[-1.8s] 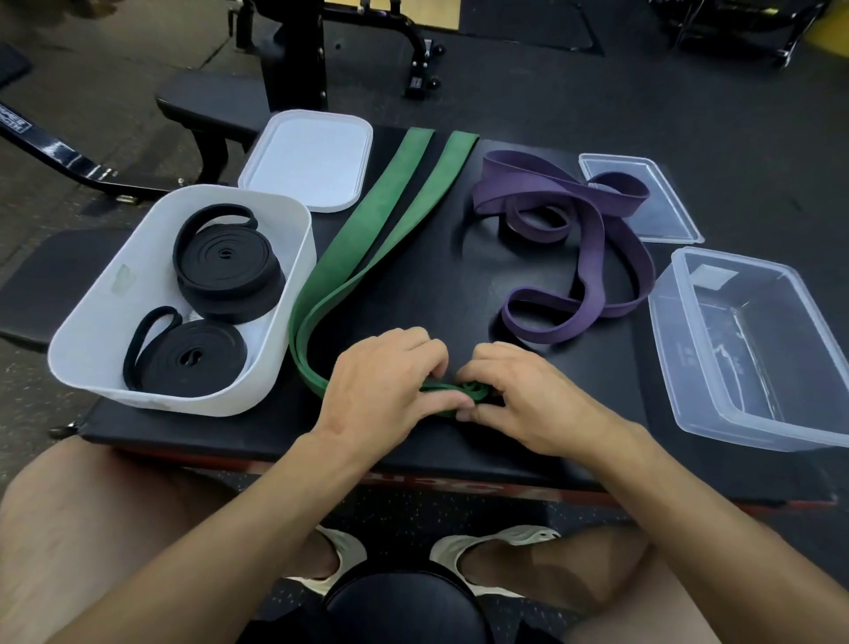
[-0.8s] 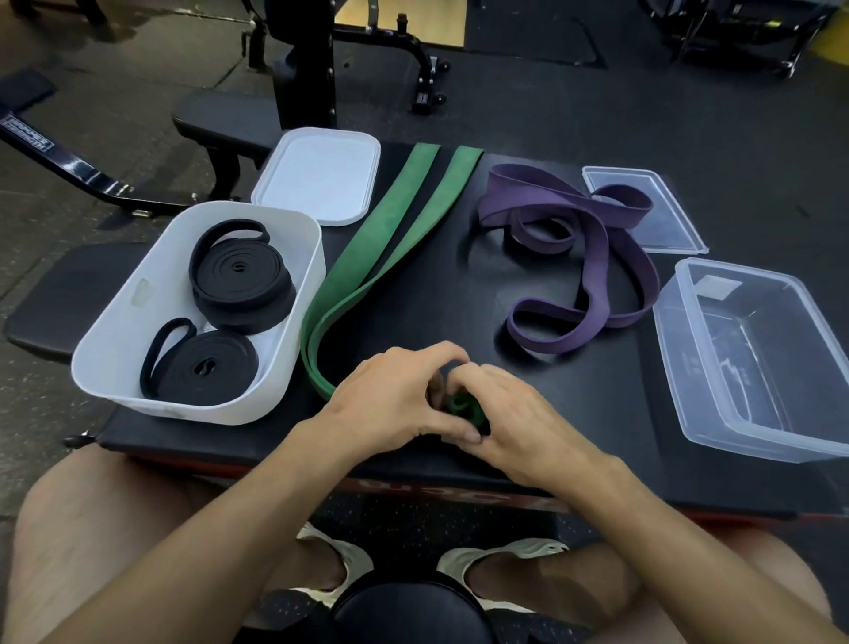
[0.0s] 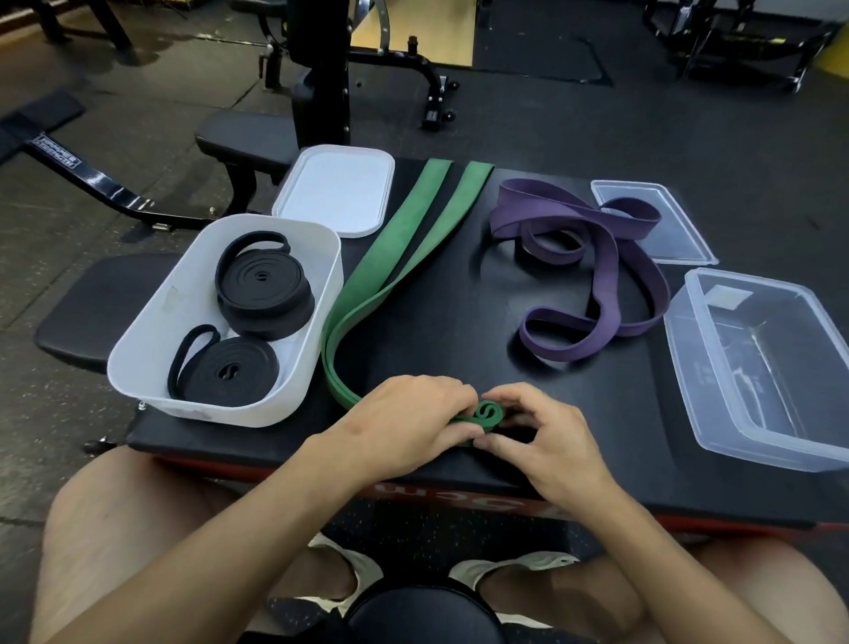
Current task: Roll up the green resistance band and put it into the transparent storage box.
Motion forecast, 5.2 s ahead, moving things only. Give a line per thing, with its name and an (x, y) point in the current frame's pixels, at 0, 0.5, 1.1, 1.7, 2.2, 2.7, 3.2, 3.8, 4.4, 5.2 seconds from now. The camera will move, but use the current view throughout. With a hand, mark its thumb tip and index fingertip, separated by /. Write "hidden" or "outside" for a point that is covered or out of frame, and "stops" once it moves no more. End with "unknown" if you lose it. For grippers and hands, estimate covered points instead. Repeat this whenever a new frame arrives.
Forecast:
green resistance band: (353, 303) (351, 301) (352, 300) (356, 300) (364, 296) (363, 293) (358, 296) (364, 295) (367, 293) (368, 287)
left hand: (481, 422)/(461, 416) (482, 426)/(464, 420) (486, 421)/(456, 419) (481, 413)/(468, 392) (473, 445)/(471, 389) (475, 425)/(451, 412) (469, 431)/(453, 412) (472, 429)/(446, 417) (480, 446)/(448, 407) (493, 427)/(443, 414)
right hand: (475, 441)/(482, 403) (472, 436)/(477, 410) (454, 434)/(513, 436) (454, 434)/(496, 421) (465, 445)/(501, 420) (462, 446)/(492, 419) (455, 450)/(492, 417) (463, 451)/(471, 419) (458, 442)/(480, 423) (455, 423)/(490, 421)

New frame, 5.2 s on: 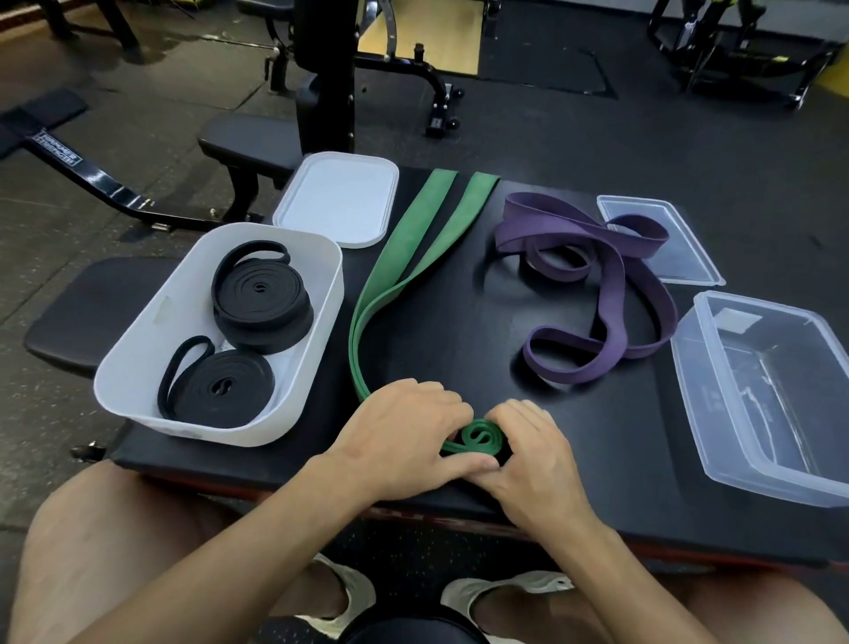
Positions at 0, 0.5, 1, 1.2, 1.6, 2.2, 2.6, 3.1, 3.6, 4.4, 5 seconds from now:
green resistance band: (369, 303) (366, 305) (375, 322) (376, 324) (401, 337) (413, 347) (427, 348) (425, 348) (436, 333) (446, 330) (458, 333)
left hand: (495, 454)/(443, 438) (455, 448)/(401, 473) (468, 435)/(420, 460) (472, 433)/(425, 458) (452, 428)/(417, 474) (455, 435)/(417, 473) (449, 434)/(407, 463) (449, 433)/(408, 473) (447, 429)/(403, 466) (448, 421)/(403, 457) (457, 423)/(413, 464)
right hand: (455, 447)/(492, 444) (443, 461)/(479, 441) (450, 479)/(450, 425) (435, 476)/(479, 430) (452, 483)/(444, 427) (422, 470)/(458, 423) (438, 487)/(452, 434) (421, 474)/(460, 440) (445, 482)/(439, 415) (430, 479)/(470, 436) (432, 474)/(473, 408)

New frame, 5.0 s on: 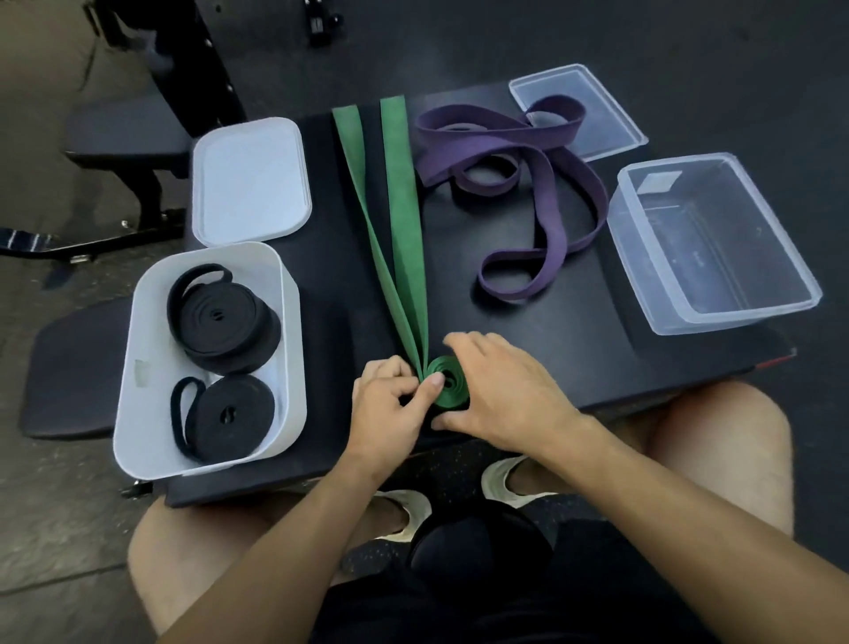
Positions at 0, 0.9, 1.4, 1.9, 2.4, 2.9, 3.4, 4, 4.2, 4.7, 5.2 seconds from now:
green resistance band: (414, 295) (407, 286) (406, 279) (407, 281) (410, 294) (414, 302) (417, 310) (416, 322) (421, 327) (423, 328) (431, 329)
left hand: (439, 373)/(415, 419) (421, 356)/(413, 399) (427, 356)/(396, 386) (410, 345)/(403, 379) (427, 357)/(408, 385) (421, 349)/(412, 386) (426, 357)/(409, 389) (421, 354)/(412, 386) (432, 362)/(416, 398) (442, 366)/(420, 401) (427, 355)/(421, 392)
right hand: (433, 420)/(449, 352) (457, 385)/(428, 344) (405, 377)/(453, 344) (442, 395)/(440, 344) (447, 405)/(429, 342) (430, 396)/(444, 351) (437, 407)/(430, 337) (434, 402)/(435, 342) (456, 407)/(429, 322) (431, 393)/(468, 344) (460, 412)/(444, 348)

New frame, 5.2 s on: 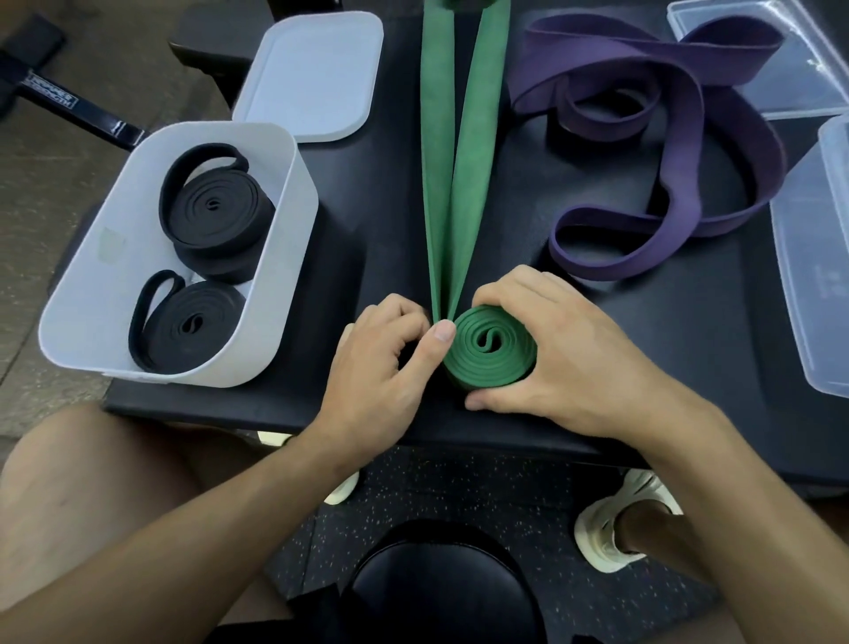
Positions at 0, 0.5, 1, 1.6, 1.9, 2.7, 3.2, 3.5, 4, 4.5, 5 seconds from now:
green resistance band: (458, 281) (452, 292) (459, 297) (469, 319) (471, 322) (481, 326) (476, 321) (486, 316) (486, 335) (480, 332) (490, 329)
left hand: (442, 315)/(420, 363) (451, 327)/(422, 377) (443, 320)/(423, 377) (458, 326)/(419, 368) (461, 328)/(420, 346) (460, 325)/(416, 365) (451, 323)/(417, 358) (451, 309)/(433, 337) (462, 328)/(424, 352) (468, 326)/(422, 355) (438, 302)/(426, 352)
right hand: (466, 407)/(471, 316) (444, 424)/(484, 309) (446, 399)/(483, 316) (459, 413)/(502, 275) (429, 384)/(504, 332) (458, 408)/(525, 281) (438, 390)/(498, 308) (469, 394)/(495, 263) (502, 418)/(473, 301) (427, 416)/(518, 337) (477, 417)/(492, 301)

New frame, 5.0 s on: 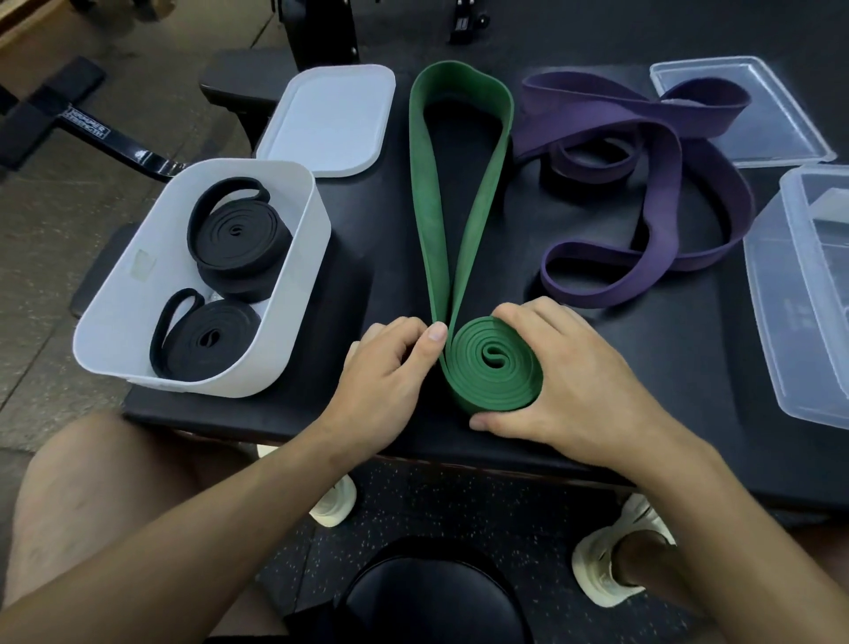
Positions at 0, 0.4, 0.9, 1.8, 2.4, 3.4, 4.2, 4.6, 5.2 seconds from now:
left hand: (437, 322)/(425, 369) (455, 341)/(416, 377) (458, 340)/(418, 373) (443, 327)/(409, 376) (452, 336)/(417, 375) (453, 337)/(431, 392) (447, 333)/(425, 383) (450, 334)/(425, 382) (457, 338)/(422, 383)
right hand: (471, 431)/(487, 323) (483, 432)/(489, 282) (423, 417)/(512, 360) (486, 419)/(492, 273) (427, 410)/(521, 345) (467, 417)/(525, 281) (452, 399)/(507, 305) (449, 401)/(506, 306) (482, 422)/(470, 294)

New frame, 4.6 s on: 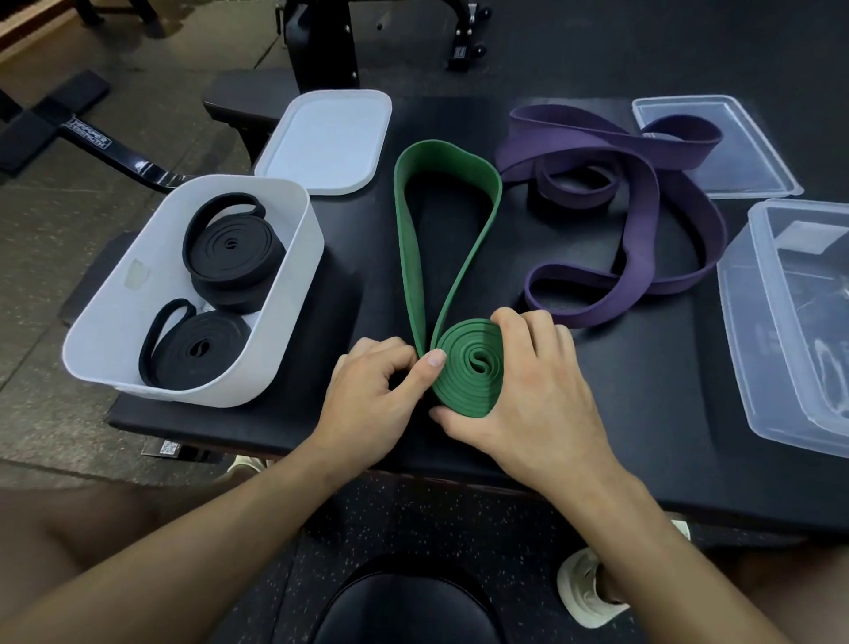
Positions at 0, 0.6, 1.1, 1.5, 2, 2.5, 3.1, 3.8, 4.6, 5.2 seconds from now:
left hand: (435, 350)/(410, 396) (441, 354)/(408, 397) (442, 354)/(414, 397) (424, 344)/(412, 401) (437, 354)/(412, 397) (431, 349)/(402, 391) (433, 354)/(396, 393) (421, 341)/(399, 385) (441, 354)/(407, 387) (418, 324)/(405, 357)
right hand: (432, 415)/(490, 324) (464, 436)/(456, 311) (414, 394)/(505, 359) (447, 436)/(480, 331) (449, 438)/(499, 298) (418, 418)/(499, 360) (435, 421)/(498, 288) (433, 418)/(489, 325) (418, 423)/(525, 313) (440, 412)/(501, 306)

